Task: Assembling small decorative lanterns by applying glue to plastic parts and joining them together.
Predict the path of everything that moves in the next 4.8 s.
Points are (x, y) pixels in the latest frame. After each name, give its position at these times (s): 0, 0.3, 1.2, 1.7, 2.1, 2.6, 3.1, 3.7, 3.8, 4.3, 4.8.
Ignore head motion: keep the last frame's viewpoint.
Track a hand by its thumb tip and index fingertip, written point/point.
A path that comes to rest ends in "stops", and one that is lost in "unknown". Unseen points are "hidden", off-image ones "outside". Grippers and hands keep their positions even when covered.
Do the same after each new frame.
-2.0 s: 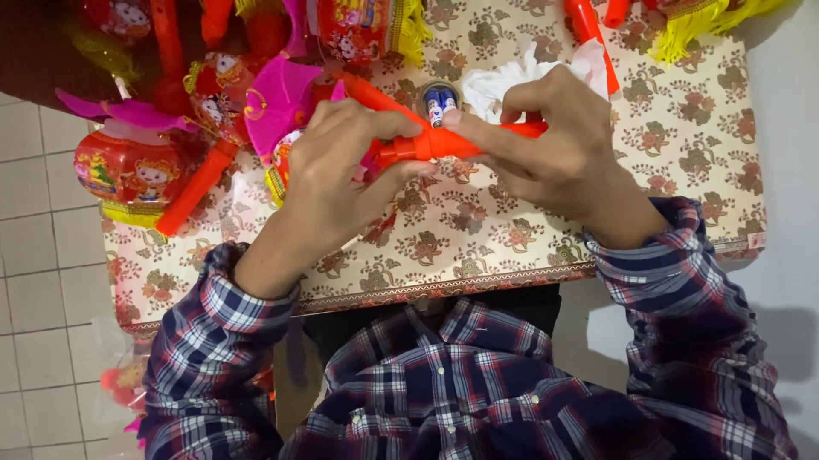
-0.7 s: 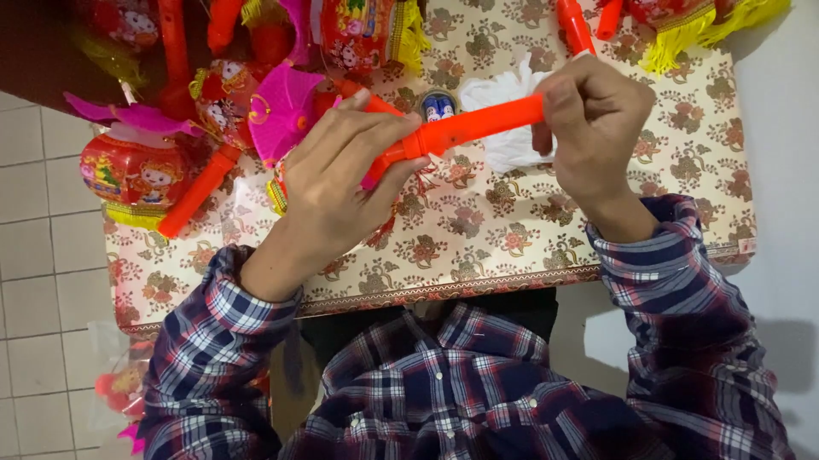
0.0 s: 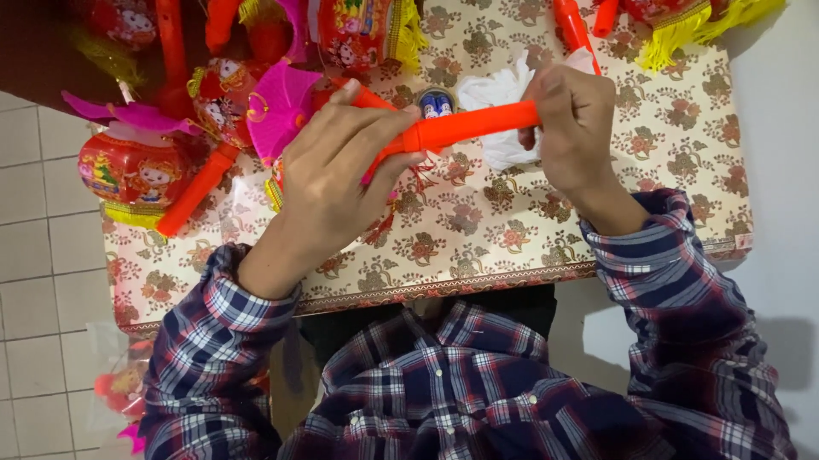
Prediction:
red lantern with pink roof and yellow fringe: (279, 183) (279, 183) (279, 183) (279, 183) (336, 182) (401, 159) (389, 128) (417, 138) (426, 138) (428, 142) (435, 141)
orange plastic lantern handle: (471, 124) (459, 116) (444, 136) (453, 144) (467, 133) (476, 78) (446, 160) hidden hidden hidden hidden
crumpled white tissue: (504, 109) (504, 109) (504, 109) (504, 109) (504, 109) (504, 109) (507, 99) (528, 113) (544, 133) (503, 156) (502, 152)
left hand: (422, 148)/(413, 111) (419, 145)/(403, 103) (427, 154)/(414, 117) (414, 184)/(398, 96) (369, 232)/(310, 118) (315, 161)/(387, 112) (352, 136)/(399, 72) (412, 178)/(412, 96) (426, 185)/(418, 100) (438, 189)/(408, 99) (438, 185)/(416, 98)
right hand: (553, 76)/(522, 117) (527, 95)/(516, 85) (485, 135)/(467, 121) (485, 116)/(488, 159) (503, 104)/(489, 156) (482, 108)/(469, 108) (478, 115)/(491, 105) (517, 107)/(519, 105) (555, 113)/(531, 93) (473, 149)/(482, 105) (494, 143)/(469, 117)

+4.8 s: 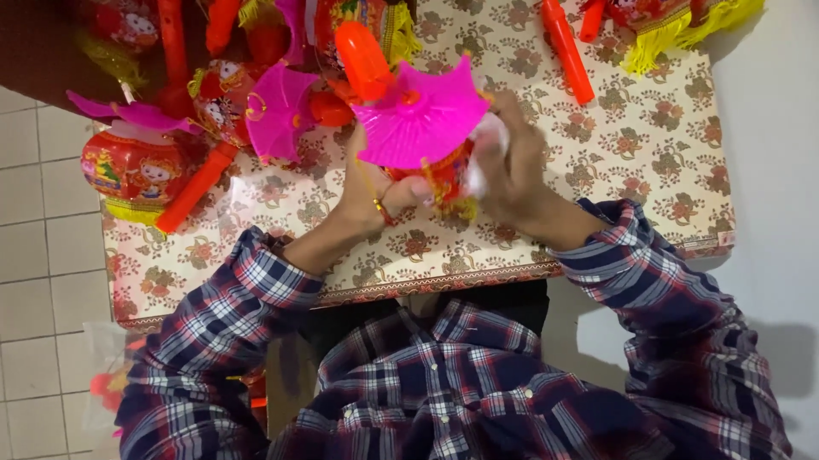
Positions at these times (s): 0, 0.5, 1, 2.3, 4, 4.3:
red lantern with pink roof and yellow fringe: (425, 138) (423, 117) (430, 105) (416, 91) (438, 147) (443, 163)
orange plastic lantern handle: hidden hidden (422, 190) (403, 178) hidden hidden
crumpled white tissue: (486, 147) (475, 161) (495, 110) (471, 114) (505, 133) (509, 144)
left hand: (430, 182)/(409, 98) (413, 145)/(410, 116) (439, 161)/(399, 101) (412, 150)/(386, 86) (446, 214)/(443, 132) (429, 221)/(436, 173)
right hand: (483, 142)/(460, 118) (483, 181)/(486, 134) (471, 136)/(510, 61) (481, 131)/(486, 66) (510, 116)/(471, 76) (510, 133)/(460, 87)

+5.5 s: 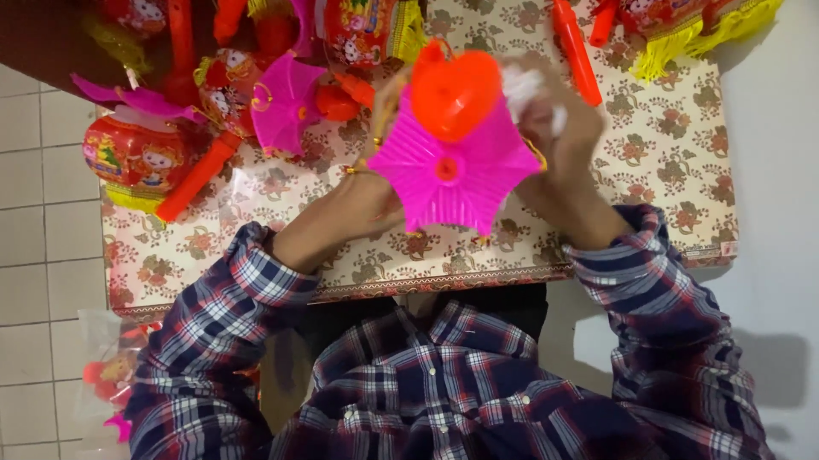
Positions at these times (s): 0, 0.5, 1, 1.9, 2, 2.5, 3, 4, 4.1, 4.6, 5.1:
red lantern with pink roof and yellow fringe: (454, 160) (443, 152) (442, 129) (427, 116) (427, 116) (427, 119) (449, 130) (458, 157) (460, 156) (465, 179) (432, 123)
orange plastic lantern handle: (429, 57) (373, 81) (365, 66) (352, 102) (353, 102) (351, 93) (371, 91) (399, 106) (408, 112) (427, 131) (373, 85)
crumpled white tissue: (527, 95) (538, 128) (534, 126) (503, 126) (501, 130) (492, 143) (571, 84) (541, 115) (563, 102) (520, 139) (531, 168)
left hand: (434, 209)/(436, 188) (406, 105)/(379, 53) (433, 123)/(399, 63) (422, 113)/(382, 86) (416, 115)/(385, 84) (401, 107)/(378, 87) (376, 141)/(412, 91) (402, 152)/(439, 114) (402, 149)/(440, 119) (432, 152)/(459, 132) (384, 142)/(404, 76)
right hand: (545, 111)/(522, 119) (507, 135)/(540, 90) (501, 116)/(512, 69) (467, 160)/(463, 101) (462, 148)/(456, 98) (444, 178)/(454, 90) (576, 65)/outside (510, 127)/(512, 99) (525, 125)/(523, 102) (486, 152)/(508, 145) (552, 189)/(532, 169)

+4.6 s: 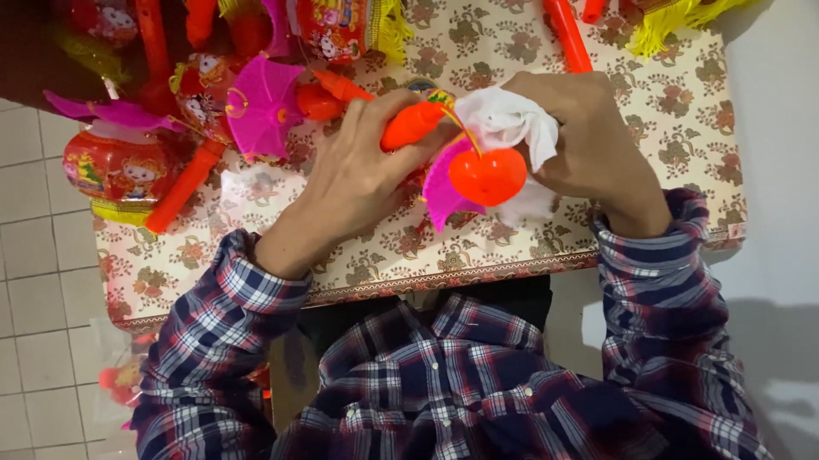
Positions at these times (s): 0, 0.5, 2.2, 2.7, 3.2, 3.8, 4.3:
red lantern with pink roof and yellow fringe: (454, 172) (416, 115) (552, 27) (647, 26) (713, 26) (746, 18) (677, 38)
orange plastic lantern handle: (411, 125) (351, 80) (449, 46) (723, 24) (680, 26) (687, 74) (641, 115)
crumpled white tissue: (509, 128) (523, 158) (500, 136) stops
left hand: (420, 145)/(446, 124) (371, 138)/(383, 68) (464, 73)/outside outside (704, 10)/outside (695, 41)/outside (344, 46)/(362, 73)
right hand: (473, 144)/(496, 135) (545, 180)/(522, 160) (610, 28)/outside unknown

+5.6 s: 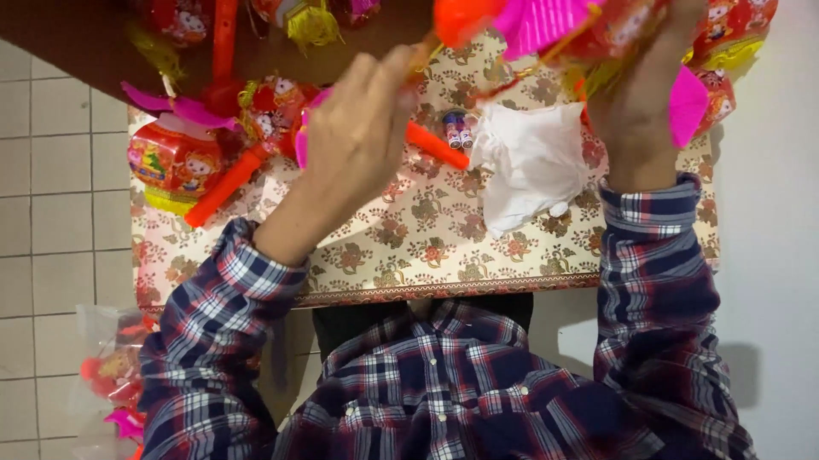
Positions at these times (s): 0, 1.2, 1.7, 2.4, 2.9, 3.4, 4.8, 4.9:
red lantern with pink roof and yellow fringe: (608, 26) (527, 72) (552, 81) stops
orange plastic lantern handle: (412, 70) (428, 135) (430, 146) (431, 148) (435, 151) (420, 156) (414, 149) (418, 143)
small orange handle cap: hidden (451, 103) (460, 131) (457, 142) (464, 143) (455, 141) (458, 125) (465, 116)
left hand: (400, 81)/(414, 56) (428, 139)/(432, 101) (445, 160)/(425, 128) (437, 158)/(424, 139) (412, 138)/(426, 135) (450, 186)/(418, 135) (431, 152)/(416, 145) (424, 152)/(424, 138)
right hand: (639, 8)/outside (522, 56)/(519, 33) (435, 145)/(454, 125) (450, 124)/(445, 129) (453, 168)/(466, 137) (441, 157)/(452, 128) (466, 105)/(462, 114) (459, 104)/(471, 102)

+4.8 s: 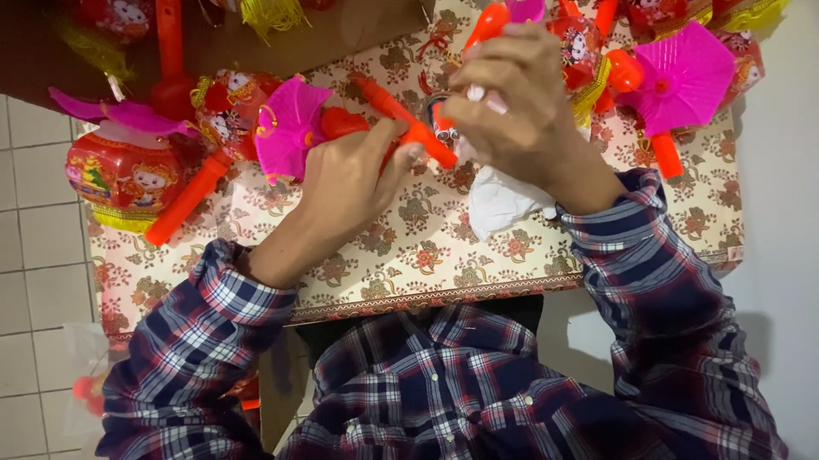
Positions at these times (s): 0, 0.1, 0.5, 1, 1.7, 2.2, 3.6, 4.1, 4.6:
orange plastic lantern handle: (399, 143) (403, 136) (397, 144) (399, 154) (399, 152) (400, 140) (337, 186) (402, 147) (413, 155)
small orange handle cap: (443, 115) (451, 103) (432, 98) (401, 79) stops
blue and white battery: (440, 130) (440, 130) (440, 130) (440, 130) (428, 111) (421, 112) (318, 194) hidden hidden
blue and white battery: (453, 132) (453, 132) (453, 132) hidden hidden (478, 157) hidden (533, 151) (432, 146)
left hand: (415, 147)/(400, 139) (405, 148)/(407, 131) (400, 158)/(397, 122) (426, 162)/(396, 130) (432, 168)/(406, 136) (424, 151)/(407, 124) (363, 192)/(338, 164) (406, 154)/(407, 134) (423, 164)/(415, 133)
right hand: (452, 90)/(448, 101) (446, 89)/(458, 86) (441, 97)/(428, 76) (432, 152)/(434, 113) (450, 107)/(437, 92) (491, 98)/(467, 101) (434, 187)/(412, 176) (479, 159)/(498, 148) (422, 172)/(419, 160)

